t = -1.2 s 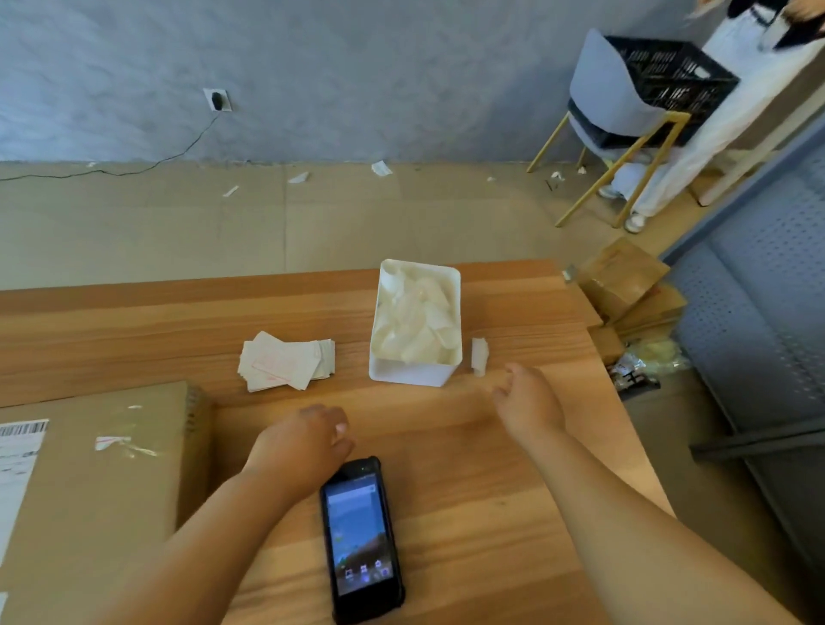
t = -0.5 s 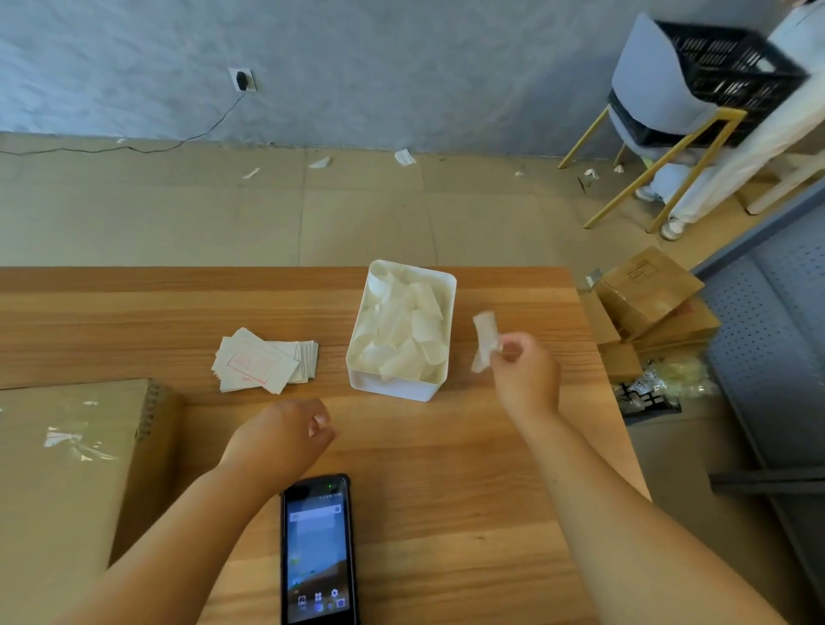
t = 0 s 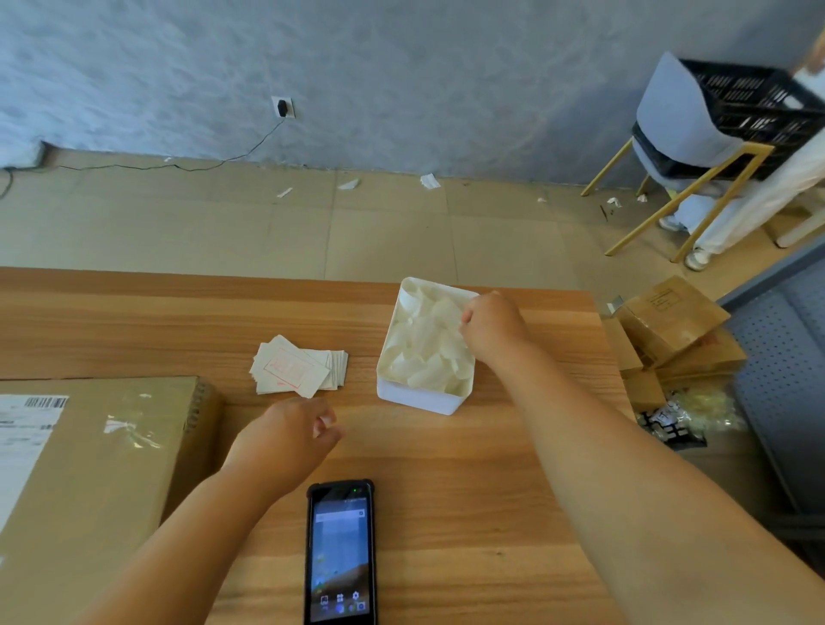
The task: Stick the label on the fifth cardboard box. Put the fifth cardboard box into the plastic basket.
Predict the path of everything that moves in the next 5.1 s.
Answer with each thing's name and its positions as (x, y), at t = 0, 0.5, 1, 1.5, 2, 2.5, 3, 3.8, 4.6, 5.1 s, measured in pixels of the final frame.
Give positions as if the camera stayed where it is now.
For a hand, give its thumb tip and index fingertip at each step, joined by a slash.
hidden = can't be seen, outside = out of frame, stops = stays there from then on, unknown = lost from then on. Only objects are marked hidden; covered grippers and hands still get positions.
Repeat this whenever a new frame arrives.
flat cardboard box with white labels: (84, 496) (84, 496) (84, 496) (90, 498) outside hidden hidden outside outside outside
left hand: (344, 418)/(340, 414) (265, 451)/(262, 456) outside outside outside unknown
right hand: (473, 321)/(467, 319) (437, 310)/(440, 309) (191, 502)/(223, 482) (156, 521)/(188, 466) outside unknown

